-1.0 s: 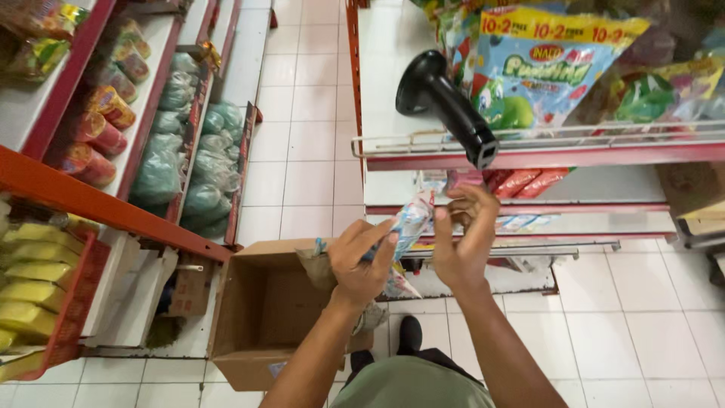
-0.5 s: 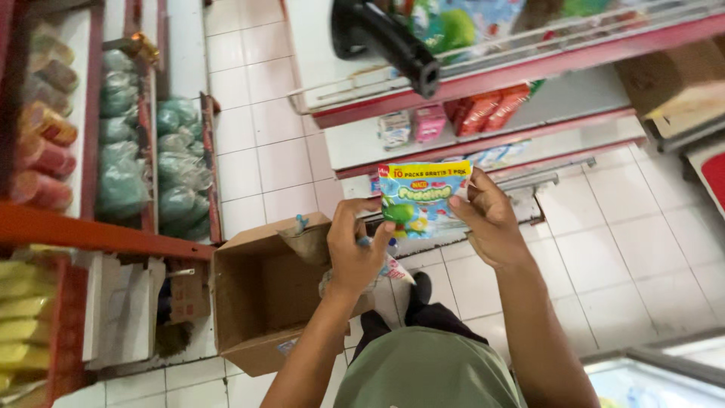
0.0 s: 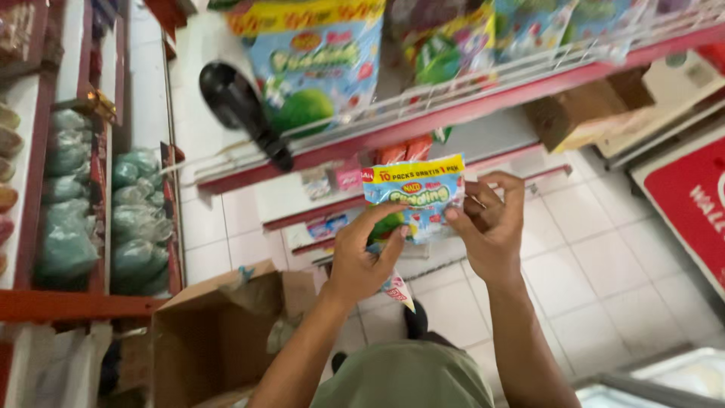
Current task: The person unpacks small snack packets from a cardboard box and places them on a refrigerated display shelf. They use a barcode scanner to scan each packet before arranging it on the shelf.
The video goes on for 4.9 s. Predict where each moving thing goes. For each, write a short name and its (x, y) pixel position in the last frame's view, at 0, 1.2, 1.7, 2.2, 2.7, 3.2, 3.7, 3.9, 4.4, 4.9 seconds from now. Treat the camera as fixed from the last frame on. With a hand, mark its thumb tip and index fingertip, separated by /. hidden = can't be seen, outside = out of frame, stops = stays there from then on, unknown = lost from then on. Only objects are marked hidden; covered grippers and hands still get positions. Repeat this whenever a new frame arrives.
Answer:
small blue pudding packet: (415, 201) (531, 31) (537, 24) (537, 24) (537, 24) (537, 24) hidden hidden hidden hidden
small blue pudding packet: (394, 288) (500, 173) (515, 142) (522, 92) (570, 58) (544, 17) (544, 35) (548, 32) (554, 31) (550, 47)
left hand: (402, 231)/(401, 208) (491, 111)/(492, 111) (456, 67)/(496, 102) (517, 109)/(479, 72) (520, 79)/(486, 42) (534, 59)/(530, 11) (530, 90)/(516, 71) (540, 89)/(520, 61) (547, 94)/(519, 67) (532, 80)/(525, 54)
right hand: (452, 211)/(481, 183) (519, 77)/(520, 57) (526, 126)/(506, 104) (568, 100)/(571, 67) (554, 89)/(556, 70) (578, 57)/(597, 41) (561, 68)/(563, 62) (560, 69)/(560, 60) (554, 72)/(558, 63) (546, 88)/(567, 71)

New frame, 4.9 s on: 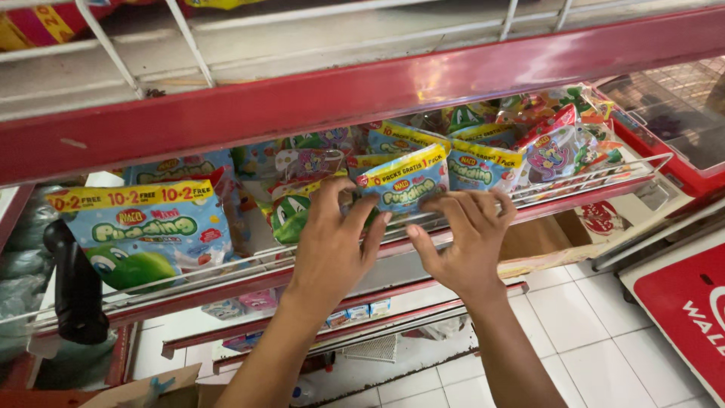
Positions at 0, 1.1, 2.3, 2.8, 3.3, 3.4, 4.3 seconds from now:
green checkered cloth: hidden outside outside (204, 391) (213, 386) (216, 387) (216, 406)
brown rag: (158, 395) (158, 395) (158, 395) (155, 363) (129, 387) (115, 401) outside
blue spray bottle: (154, 372) (154, 372) (154, 372) (155, 350) (128, 372) (110, 386) outside
left hand: (386, 219)/(374, 197) outside outside (213, 365)/(195, 352) (180, 379)/(173, 370) (169, 390)/(164, 383) outside
right hand: (409, 224)/(429, 208) outside/(230, 406) outside/(237, 390) (228, 398)/(242, 385) (235, 392)/(248, 379) (238, 388)/(250, 375) outside/(223, 393)

